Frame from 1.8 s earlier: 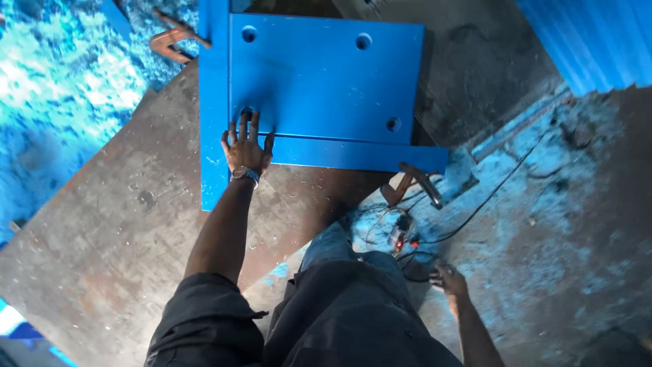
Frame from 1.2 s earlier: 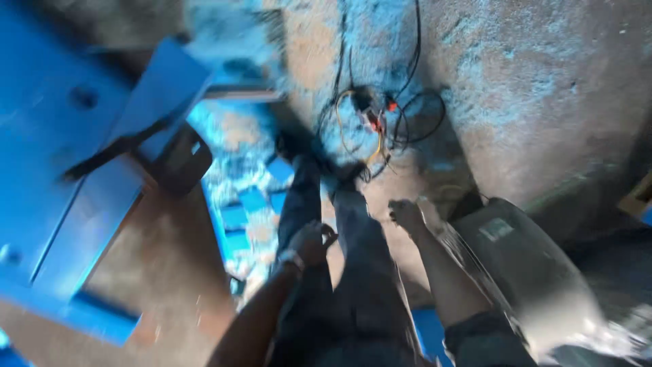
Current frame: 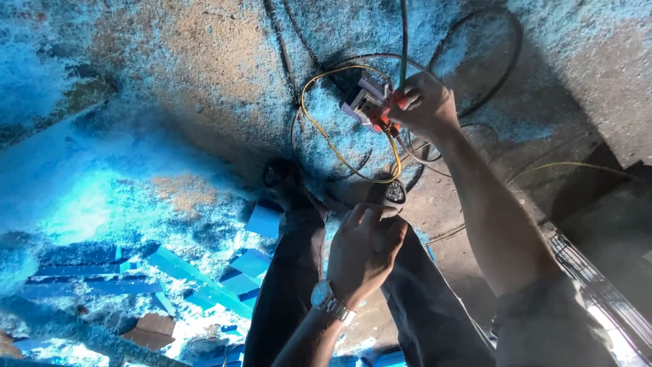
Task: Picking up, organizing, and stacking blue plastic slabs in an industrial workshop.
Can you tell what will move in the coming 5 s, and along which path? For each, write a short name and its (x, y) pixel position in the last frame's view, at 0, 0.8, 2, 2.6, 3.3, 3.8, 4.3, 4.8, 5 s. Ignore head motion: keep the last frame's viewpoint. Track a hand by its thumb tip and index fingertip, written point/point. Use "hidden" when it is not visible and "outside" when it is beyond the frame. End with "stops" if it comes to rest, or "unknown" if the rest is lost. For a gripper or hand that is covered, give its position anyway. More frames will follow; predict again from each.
red plug on green-taped black cable: (403, 101) (363, 174) (382, 111) (372, 120) outside stops
left hand: (404, 229)/(393, 220) (344, 184)/(354, 186) (315, 182)/(338, 184) (309, 185)/(334, 187) (321, 217)/(335, 214) outside outside outside outside
right hand: (388, 102)/(403, 91) (375, 190)/(372, 173) (372, 113)/(383, 103) (356, 130)/(380, 101) (345, 159)/(379, 120) outside outside outside outside

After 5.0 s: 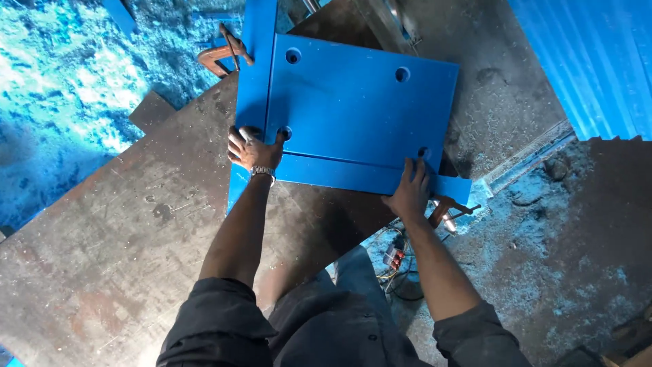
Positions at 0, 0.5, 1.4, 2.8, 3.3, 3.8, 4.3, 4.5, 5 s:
sliding metal saw table with clamped blue T-fence: (188, 229) (203, 229) (202, 229) (214, 222) stops
left hand: (283, 133)/(244, 129) (307, 181)/(291, 135) (303, 188)/(283, 136) stops
right hand: (382, 198)/(409, 158) (389, 198)/(403, 148) stops

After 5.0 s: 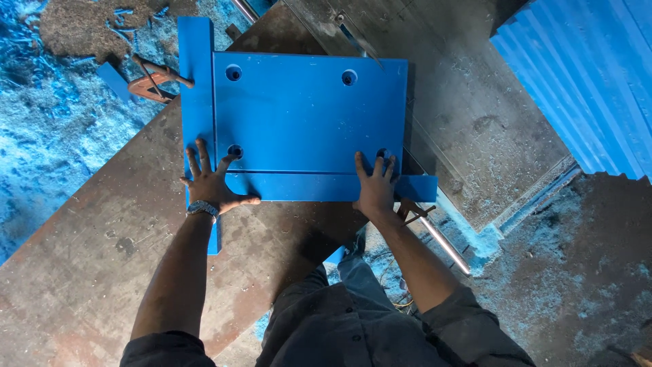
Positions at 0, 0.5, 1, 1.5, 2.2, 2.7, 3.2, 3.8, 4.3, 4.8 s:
blue plastic slab with four holes: (309, 113) (311, 114) (314, 118) (315, 125) (341, 147) hidden hidden hidden hidden hidden
red plug on green-taped black cable: (386, 269) (386, 269) (386, 269) (386, 269) (386, 269) (386, 269) (386, 269) (449, 318) (459, 328) (462, 329)
sliding metal saw table with clamped blue T-fence: (168, 257) (171, 257) (177, 261) (178, 270) (241, 305) hidden hidden hidden hidden hidden
left hand: (258, 206)/(234, 156) (257, 206)/(232, 156) (259, 207)/(236, 154) (262, 214)/(238, 168) (329, 270)/(317, 244) (435, 357)/(436, 348) outside outside outside outside
right hand: (350, 207)/(358, 152) (349, 206)/(357, 152) (352, 203)/(358, 152) (347, 199)/(354, 153) (404, 356)/(405, 350) outside (458, 344)/(460, 346) (452, 322)/(463, 324) (465, 330)/(467, 334) (446, 328)/(456, 328)

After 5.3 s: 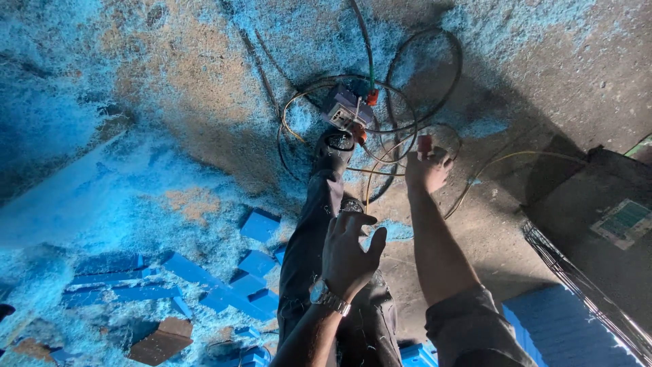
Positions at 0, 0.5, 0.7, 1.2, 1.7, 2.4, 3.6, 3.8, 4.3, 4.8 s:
red plug on green-taped black cable: (372, 98) (372, 98) (375, 99) (349, 135) (345, 135) (343, 122) (371, 174) (372, 159) stops
left hand: (383, 231)/(372, 221) (390, 238)/(378, 223) (384, 241)/(371, 227) (386, 244)/(374, 233) (378, 244)/(368, 234) (386, 255)/(376, 242) (382, 263)/(372, 253) (382, 266)/(373, 255) (366, 303)/(357, 294) outside
right hand: (414, 155)/(438, 150) (372, 110)/(384, 98) (363, 90)/(380, 88) (338, 138)/(342, 130) (339, 128)/(348, 117) (329, 119)/(330, 113) (361, 164)/(366, 172) (357, 154)/(367, 148) (380, 197)/(387, 185) (396, 315)/(403, 321)

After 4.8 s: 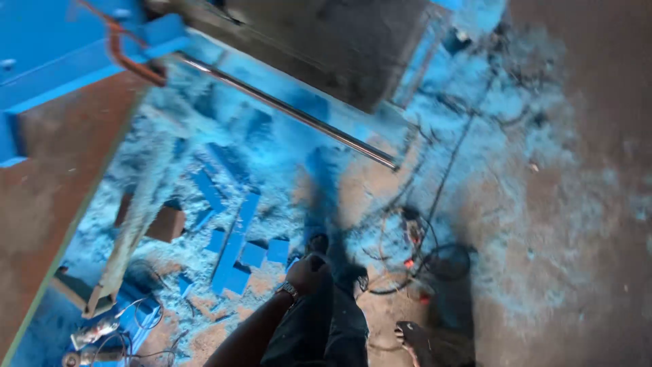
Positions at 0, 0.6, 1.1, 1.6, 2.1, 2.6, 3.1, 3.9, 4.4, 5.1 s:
blue plastic slab with four holes: (51, 29) (51, 29) (51, 29) (51, 29) (51, 29) (51, 29) (71, 17) outside outside (70, 254)
left hand: (324, 266)/(315, 262) (182, 244)/(184, 248) (112, 179)/(121, 184) (81, 125)/(92, 130) (59, 80)/(71, 90) (70, 66)/(80, 77) (31, 47)/(13, 46) (21, 33)/(18, 48) (51, 16)/(97, 37) (33, 355)/(76, 331)
right hand: (399, 316)/(401, 321) (341, 253)/(343, 259) (277, 183)/(282, 185) (244, 17)/(248, 19) outside (242, 3)/outside outside outside outside outside

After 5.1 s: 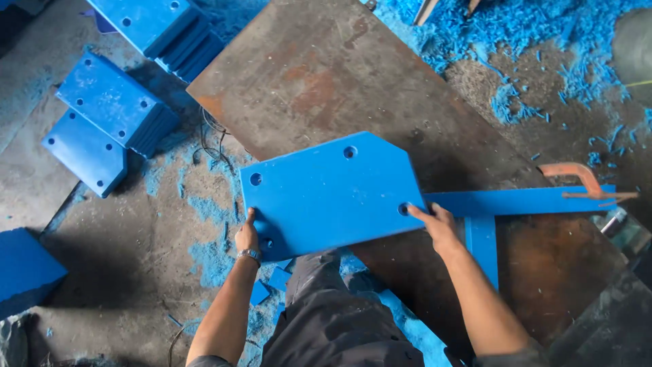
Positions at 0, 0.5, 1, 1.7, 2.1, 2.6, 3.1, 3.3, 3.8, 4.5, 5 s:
blue plastic slab with four holes: (331, 196) (299, 113) (280, 79) stops
sliding metal saw table with clamped blue T-fence: (407, 143) (407, 143) (407, 143) (410, 171) (421, 201) (430, 184) (431, 180) (438, 181) (461, 193) stops
left hand: (252, 207)/(263, 224) (240, 155)/(252, 170) (354, 215)/(352, 227) (382, 248)/(389, 252) (396, 271)/(403, 266) (389, 253)/(398, 257) (388, 250)/(393, 255) (388, 251)/(392, 255) (371, 243)/(373, 248) (484, 292)/(467, 282) outside
right hand: (412, 210)/(417, 207) (375, 199)/(376, 193) (392, 307)/(393, 307) outside outside outside outside outside outside outside outside

